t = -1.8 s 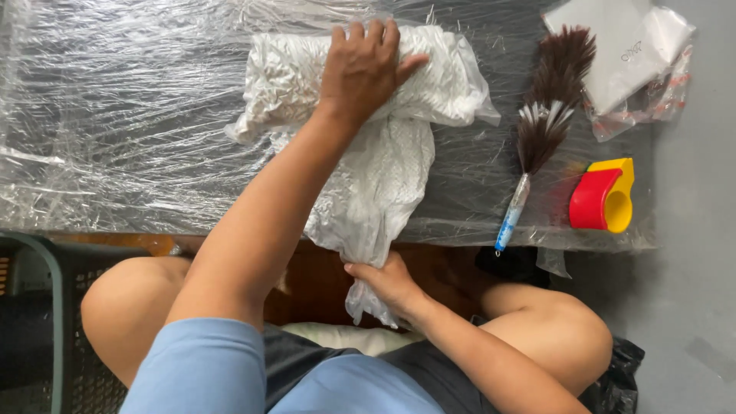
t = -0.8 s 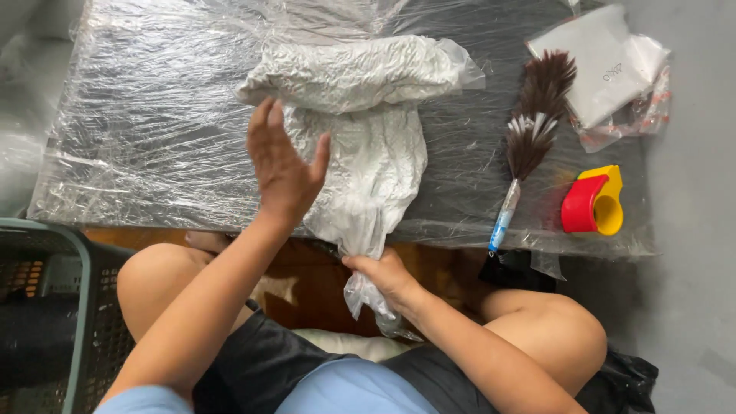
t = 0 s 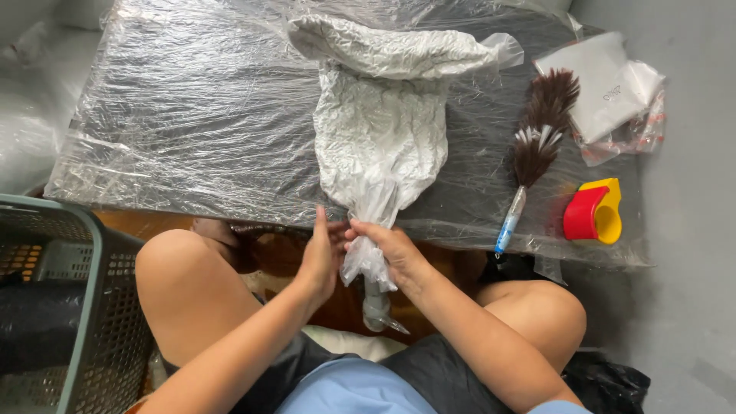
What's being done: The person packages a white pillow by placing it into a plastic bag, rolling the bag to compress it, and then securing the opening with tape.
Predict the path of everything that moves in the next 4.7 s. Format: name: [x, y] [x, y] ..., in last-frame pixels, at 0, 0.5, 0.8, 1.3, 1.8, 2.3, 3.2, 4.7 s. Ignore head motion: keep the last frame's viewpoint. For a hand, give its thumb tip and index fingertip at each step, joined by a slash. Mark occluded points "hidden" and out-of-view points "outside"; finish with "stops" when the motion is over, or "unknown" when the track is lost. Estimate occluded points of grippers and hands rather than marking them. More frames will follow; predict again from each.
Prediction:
white pillow in clear plastic bag: [382, 113] [382, 120] [378, 118] [375, 111] [368, 118] [360, 124] [359, 124] [370, 116]
vacuum hose with grey nozzle: [375, 301] [364, 297] [362, 286] [358, 269] [352, 273] [349, 277] [350, 285] [253, 306]
left hand: [318, 204]/[348, 223] [330, 267]/[377, 289] [334, 272]/[371, 294] [349, 283]/[366, 293] [342, 296]/[356, 317] [338, 303]/[351, 323] [336, 319]/[344, 334] [236, 345]/[286, 327]
right hand: [347, 225]/[347, 235] [338, 219]/[343, 230] [346, 203]/[346, 215] [348, 195]/[340, 208] [339, 201]/[338, 217] [331, 205]/[333, 220] [331, 211]/[326, 222] [362, 214]/[375, 224]

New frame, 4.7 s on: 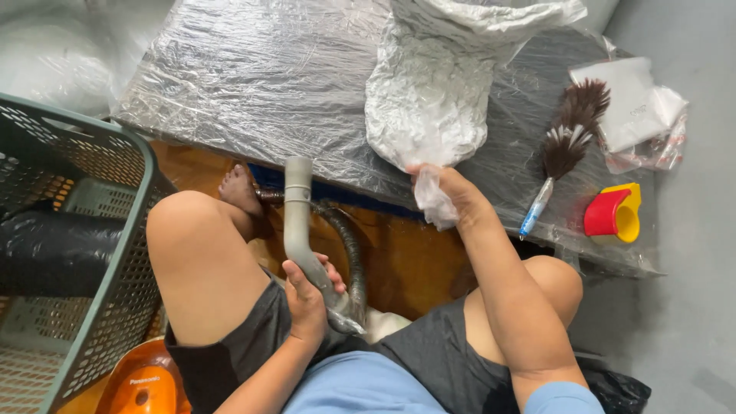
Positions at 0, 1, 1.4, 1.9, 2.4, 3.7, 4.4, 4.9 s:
white pillow in clear plastic bag: [435, 76] [432, 76] [430, 83] [420, 114] [420, 133] [435, 74] [440, 70] [445, 66]
vacuum hose with grey nozzle: [299, 236] [393, 235] [454, 244] [462, 253] stops
left hand: [283, 264]/[325, 262] [368, 205]/[383, 210] [410, 210]/[417, 209] [167, 283]/[181, 282] outside [146, 349]/[142, 369] [396, 90]/[367, 115] [430, 86]/[395, 113]
right hand: [409, 171]/[420, 180] [437, 190]/[444, 199] [436, 192]/[449, 201] [448, 200]/[459, 197] [456, 198]/[471, 190] [442, 196]/[450, 201] [460, 196]/[460, 203] [505, 178]/[536, 146]

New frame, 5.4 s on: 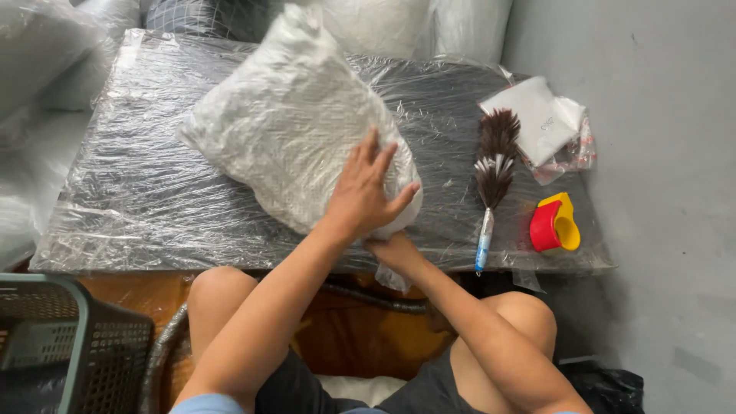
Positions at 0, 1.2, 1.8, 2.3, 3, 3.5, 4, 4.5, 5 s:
white pillow in clear plastic bag: [305, 129] [354, 120] [381, 128] [374, 129] [365, 137] [367, 150] [368, 158] [377, 168] [377, 158]
left hand: [408, 187]/[386, 148] [412, 187]/[401, 124] [367, 177]/[355, 192] [367, 165]/[346, 177] [395, 219]/[391, 240] [389, 260]/[381, 261] [399, 270]/[384, 269] [381, 268]/[378, 268] [378, 269]/[385, 273]
right hand: [368, 242]/[377, 229] [348, 274]/[361, 272] [376, 213]/[387, 234] [392, 213]/[404, 217] [392, 247]/[394, 244] [391, 270]/[399, 259] [373, 302]/[374, 281] [373, 337]/[373, 305] [403, 344]/[400, 320]

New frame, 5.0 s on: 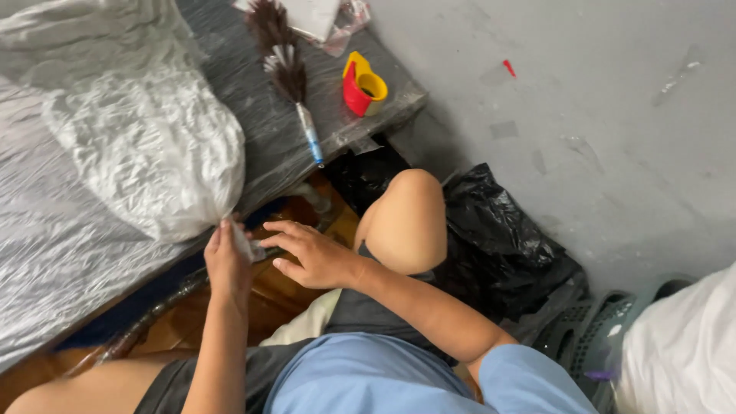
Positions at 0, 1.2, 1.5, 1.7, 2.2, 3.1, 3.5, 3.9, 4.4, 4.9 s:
white pillow in clear plastic bag: [132, 115] [181, 132] [181, 129] [142, 122] [149, 148] [151, 154] [154, 158] [156, 157] [156, 161] [153, 163]
strip of clear tape: [582, 152] [582, 148] [552, 130] [487, 129] [223, 233] [208, 239] [201, 236] [218, 234] [215, 243] [198, 251]
left hand: [226, 220]/[239, 219] [219, 218]/[237, 219] [220, 216]/[239, 216] [217, 225]/[238, 224] [197, 245]/[243, 237] [220, 243]/[241, 245] [220, 241]/[236, 243] [218, 238]/[244, 245] [219, 239]/[245, 246] [217, 244]/[237, 251]
right hand: [279, 263]/[265, 247] [587, 166]/[587, 164] [552, 156]/[558, 155] [497, 156]/[497, 148] [279, 226]/[268, 222] [253, 225]/[242, 223] [248, 222]/[237, 219] [264, 221]/[259, 219] [254, 247]/[251, 248] [230, 256]/[233, 262]

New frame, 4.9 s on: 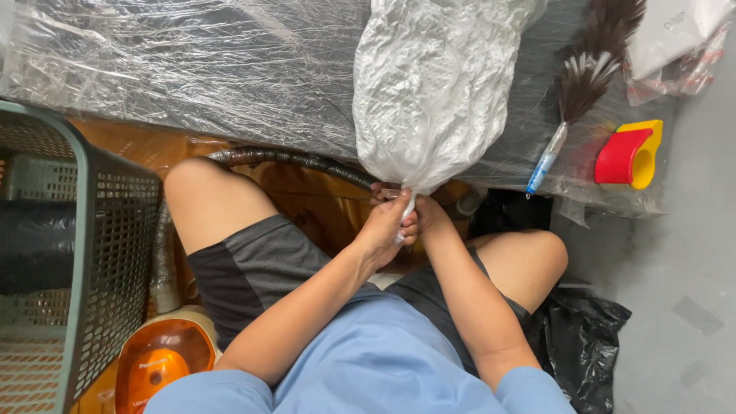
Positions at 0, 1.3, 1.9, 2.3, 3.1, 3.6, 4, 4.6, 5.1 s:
white pillow in clear plastic bag: [435, 78] [433, 73] [434, 82] [442, 88] [437, 87] [440, 86] [441, 86] [446, 95] [465, 84]
strip of clear tape: [411, 195] hidden [408, 210] [432, 212] [417, 204] [420, 206] [422, 207] hidden hidden
left hand: [408, 187]/[415, 207] [414, 199]/[424, 205] [412, 206]/[414, 200] [419, 204]/[420, 201] [418, 203]/[413, 205] [418, 203]/[412, 204] [417, 206]/[410, 203] [430, 309]/[422, 306] [424, 236]/[469, 230]
right hand: [398, 198]/[396, 205] [369, 214]/[393, 203] [414, 215]/[412, 209] [444, 215]/[455, 211] [410, 203]/[410, 193] [418, 201]/[423, 179] [427, 204]/[432, 189] [432, 225]/[437, 209] [463, 208]/[466, 205]

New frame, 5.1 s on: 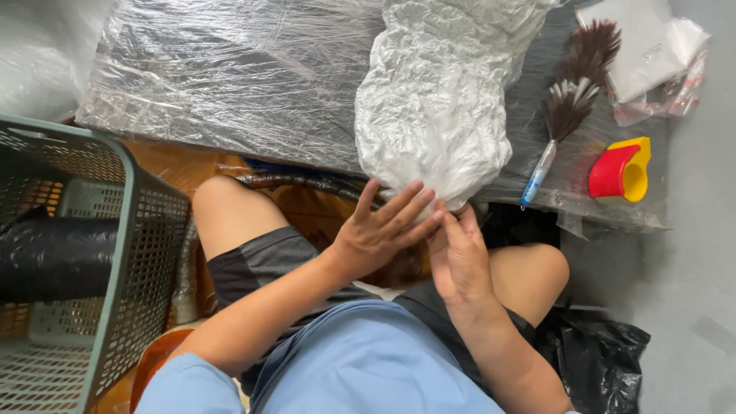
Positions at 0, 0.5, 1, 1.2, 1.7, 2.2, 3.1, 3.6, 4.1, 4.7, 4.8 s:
white pillow in clear plastic bag: [437, 94] [446, 73] [448, 58] [446, 53] [454, 41] [457, 41] [456, 37] [448, 64] stops
left hand: [407, 225]/[445, 216] [443, 164]/[470, 156] [439, 164]/[463, 86] [438, 161]/[457, 75] [441, 158]/[483, 96] [436, 159]/[469, 82] [437, 160]/[460, 66] [447, 180]/[486, 80] [446, 189]/[460, 100] [458, 179]/[433, 117] [460, 169]/[430, 115]
right hand: [445, 204]/[448, 202] [473, 173]/[472, 190] [432, 157]/[451, 120] [432, 143]/[451, 103] [441, 143]/[464, 102] [435, 148]/[462, 102] [433, 161]/[457, 87] [445, 171]/[472, 115] [437, 182]/[447, 128] [442, 169]/[439, 125] [444, 163]/[439, 123]

